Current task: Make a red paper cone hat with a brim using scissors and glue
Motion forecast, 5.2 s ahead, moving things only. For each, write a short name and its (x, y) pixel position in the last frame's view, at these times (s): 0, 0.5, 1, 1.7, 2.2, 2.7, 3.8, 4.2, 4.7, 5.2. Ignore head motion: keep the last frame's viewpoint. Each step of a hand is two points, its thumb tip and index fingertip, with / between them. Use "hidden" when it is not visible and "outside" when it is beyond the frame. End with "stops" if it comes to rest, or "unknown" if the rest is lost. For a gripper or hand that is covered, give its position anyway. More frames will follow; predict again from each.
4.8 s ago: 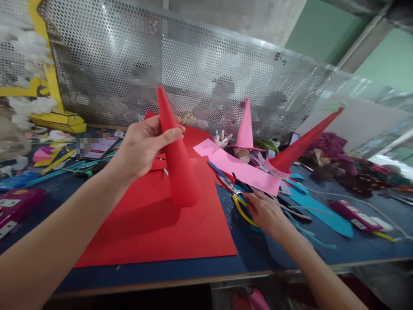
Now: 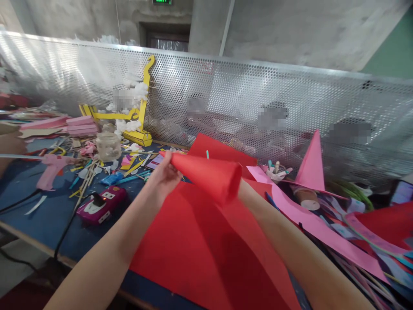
red paper cone: (210, 175) (236, 230) (234, 237) (237, 245) (233, 246) (235, 253) (210, 195) (208, 193) (203, 190) (203, 192)
wide pink paper strip: (310, 222) (310, 222) (310, 222) (310, 222) (310, 222) (310, 222) (310, 222) (310, 222) (312, 222) (262, 192)
red paper offcut strips: hidden (220, 157) (217, 167) (214, 180) (213, 181) (247, 201) stops
green pipe cleaner: hidden (224, 142) (214, 153) (201, 167) (197, 169) (212, 146) hidden hidden (242, 194) (242, 194)
stack of colored paper with red top sheet: (223, 153) (208, 150) (220, 165) (220, 165) (220, 165) (224, 157) (228, 168) stops
left hand: (171, 154)/(178, 153) (205, 177)/(210, 181) (208, 185)/(210, 189) (211, 188)/(213, 192) (211, 190)/(213, 193) (215, 191)/(217, 197) (184, 162)/(189, 163) (182, 164)/(188, 165) stops

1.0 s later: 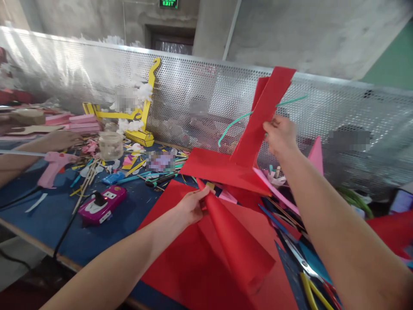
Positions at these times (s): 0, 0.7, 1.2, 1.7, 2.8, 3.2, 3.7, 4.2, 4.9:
red paper cone: (236, 241) (238, 249) (235, 251) (236, 257) (211, 197) (210, 196) (204, 192) stops
wide pink paper strip: (277, 191) (277, 191) (277, 191) (277, 191) (277, 191) (277, 191) (314, 228) (264, 196) (252, 182)
red paper offcut strips: (219, 169) (216, 182) (215, 183) (248, 204) stops
green pipe cleaner: (216, 156) (202, 169) (199, 171) (214, 149) hidden hidden (243, 198) stops
stack of colored paper with red top sheet: (223, 170) (223, 170) (223, 170) (226, 160) (231, 171) stops
left hand: (210, 187)/(211, 192) (212, 190)/(215, 195) (213, 193)/(215, 195) (217, 194)/(218, 199) (186, 164)/(191, 165) (185, 166)/(191, 167) (181, 165)/(188, 165) (183, 165)/(189, 166) (185, 166)/(192, 166)

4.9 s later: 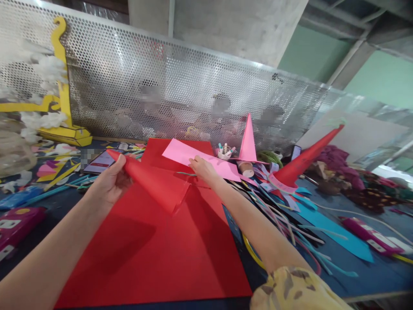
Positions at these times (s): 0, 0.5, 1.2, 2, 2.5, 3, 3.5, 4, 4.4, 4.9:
red paper cone: (155, 183) (169, 189) (201, 181) (205, 196) (192, 188) (187, 187) (188, 189) (181, 188) (188, 192) (184, 188)
wide pink paper strip: (201, 160) (213, 174) stops
left hand: (125, 158)/(131, 157) (153, 152)/(156, 152) (221, 160)/(216, 159) (224, 185)/(222, 175) (192, 157)/(194, 147) (175, 153)/(177, 142) (162, 148)/(168, 138) (157, 147)/(163, 140) (163, 151)/(166, 143) (165, 151)/(164, 150)
right hand: (191, 165)/(190, 165) (195, 184)/(188, 183) (190, 202)/(192, 180) (192, 222)/(192, 202) (218, 216)/(217, 218) (214, 224)/(214, 230) (216, 228)/(214, 238) unknown

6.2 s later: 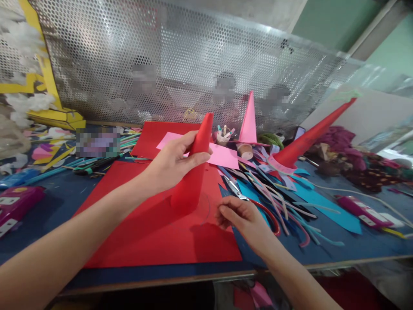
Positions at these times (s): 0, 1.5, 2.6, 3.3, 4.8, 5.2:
red paper cone: (193, 172) (191, 164) (183, 154) (183, 169) (173, 183) (174, 185)
left hand: (212, 153)/(213, 143) (193, 137)/(194, 134) (183, 117)/(183, 126) (195, 116)/(195, 129) (193, 130)/(206, 146) (195, 133)/(205, 147)
right hand: (220, 207)/(217, 211) (186, 186)/(195, 165) (176, 184)/(190, 162) (209, 138)/(200, 137) (220, 89)/(212, 86) (210, 94)/(210, 102)

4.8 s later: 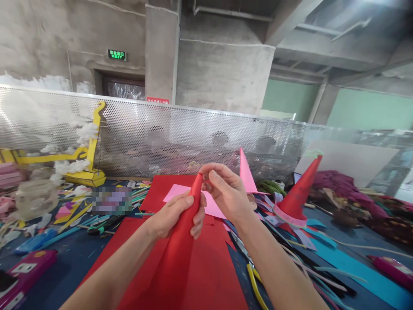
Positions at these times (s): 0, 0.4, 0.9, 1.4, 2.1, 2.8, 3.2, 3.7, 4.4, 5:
red paper cone: (181, 241) (181, 243) (181, 242) (180, 243) (189, 226) (199, 221) (200, 214) (189, 209) (188, 217) (194, 231)
left hand: (194, 196)/(204, 207) (196, 197)/(204, 208) (196, 197)/(204, 206) (197, 199)/(205, 210) (189, 183)/(193, 186) (202, 206)/(206, 203) (202, 197)/(204, 198) (193, 185)/(194, 189) (191, 187)/(194, 189) (203, 204)/(205, 209)
right hand: (209, 172)/(204, 170) (203, 175)/(204, 178) (204, 176)/(199, 170) (205, 175)/(198, 178) (209, 234)/(208, 221) (186, 236)/(196, 205) (186, 237)/(196, 212) (179, 240)/(191, 214) (215, 227)/(211, 226) (207, 246)/(201, 229)

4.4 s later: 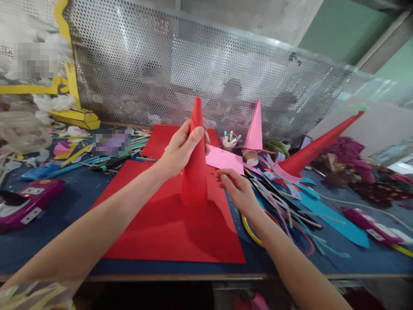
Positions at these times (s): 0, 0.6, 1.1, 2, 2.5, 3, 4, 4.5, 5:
red paper cone: (196, 162) (202, 176) (201, 176) (197, 166) (187, 157) (192, 161) (203, 174) (206, 173) (202, 172)
scissors with yellow and red handles: (253, 224) (253, 224) (253, 224) (253, 224) (253, 224) (253, 224) (251, 213) (273, 262) (274, 264)
left hand: (204, 128)/(206, 133) (216, 149)/(217, 155) (215, 150)/(212, 158) (198, 123)/(198, 132) (167, 125)/(170, 128) (172, 126)/(177, 128) (215, 156)/(213, 159) (220, 157)/(216, 159) (216, 156)/(214, 162)
right hand: (220, 175)/(215, 174) (211, 190)/(206, 176) (192, 207)/(195, 182) (207, 183)/(205, 168) (227, 175)/(224, 178) (203, 187)/(195, 187) (256, 219)/(254, 208) (261, 277)/(263, 247) (253, 263)/(259, 250)

